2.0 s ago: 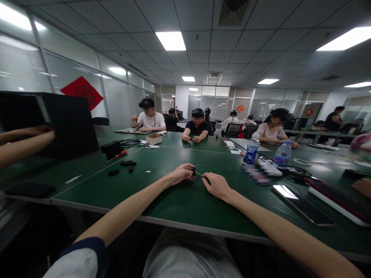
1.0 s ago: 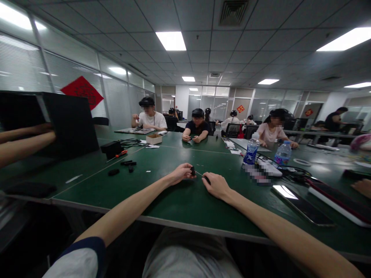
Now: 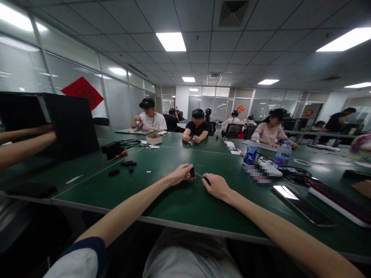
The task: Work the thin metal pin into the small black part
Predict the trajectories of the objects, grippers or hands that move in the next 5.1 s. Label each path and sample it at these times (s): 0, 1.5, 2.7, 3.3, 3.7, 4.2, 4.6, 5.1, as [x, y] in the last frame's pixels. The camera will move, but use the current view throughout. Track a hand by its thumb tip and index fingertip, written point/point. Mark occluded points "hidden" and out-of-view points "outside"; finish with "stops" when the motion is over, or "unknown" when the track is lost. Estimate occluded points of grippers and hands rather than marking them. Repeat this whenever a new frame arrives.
left hand: [193, 165]/[194, 170] [197, 171]/[194, 175] [195, 169]/[193, 173] [196, 170]/[194, 175] stops

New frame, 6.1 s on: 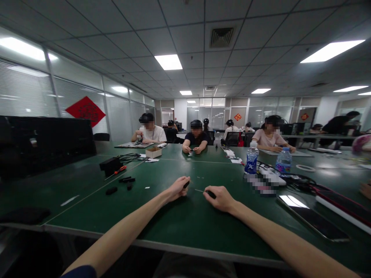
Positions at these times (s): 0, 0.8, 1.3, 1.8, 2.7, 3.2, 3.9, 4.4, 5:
right hand: [206, 195]/[205, 194] [203, 197]/[201, 196] [203, 197]/[202, 194] [203, 197]/[201, 194] [203, 197]/[200, 192] [203, 197]/[200, 193] [200, 197]/[199, 198] stops

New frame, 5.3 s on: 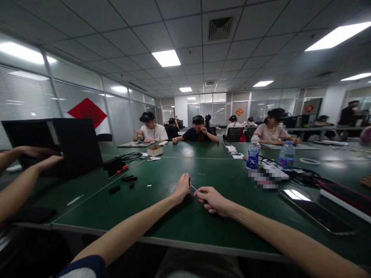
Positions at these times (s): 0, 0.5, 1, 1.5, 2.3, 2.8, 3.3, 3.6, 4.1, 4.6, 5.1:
thin metal pin tool with black handle: [199, 193] [199, 193] [208, 182] [203, 189] [201, 190] [202, 190] [200, 191] [200, 192] stops
left hand: [189, 174]/[190, 180] [188, 174]/[190, 179] [197, 177]/[196, 183] [188, 172]/[188, 179] [190, 173]/[190, 179] stops
right hand: [197, 194]/[195, 195] [196, 193]/[195, 195] [204, 181]/[203, 183] [202, 190]/[199, 189] [200, 195]/[197, 189] [201, 194]/[200, 190] [201, 194]/[198, 191] [201, 193]/[197, 194] [200, 194]/[195, 196] stops

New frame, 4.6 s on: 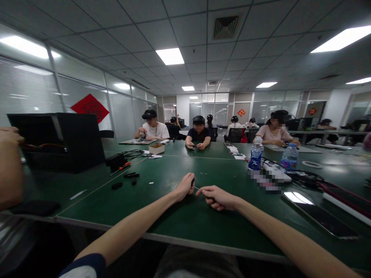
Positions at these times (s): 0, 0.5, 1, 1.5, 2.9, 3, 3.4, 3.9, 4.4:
thin metal pin tool with black handle: [203, 194] [203, 194] [201, 193] [204, 187] [201, 191] [201, 191] [207, 179] [206, 190] [206, 190]
right hand: [204, 192]/[199, 196] [202, 193]/[199, 197] [199, 192]/[196, 195] [205, 187]/[202, 190] [201, 192]/[198, 195] [201, 192]/[198, 195] [205, 181]/[203, 185] [206, 191]/[203, 194] [209, 192]/[203, 196]

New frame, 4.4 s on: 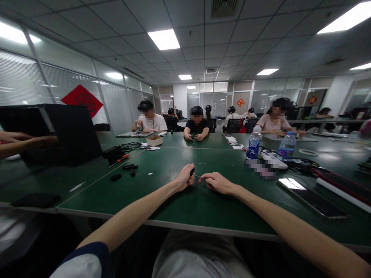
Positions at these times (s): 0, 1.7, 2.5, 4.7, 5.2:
thin metal pin tool with black handle: [203, 178] [204, 182] [208, 171] hidden hidden
right hand: [207, 180]/[201, 183] [204, 180]/[200, 182] [206, 168]/[205, 169] unknown

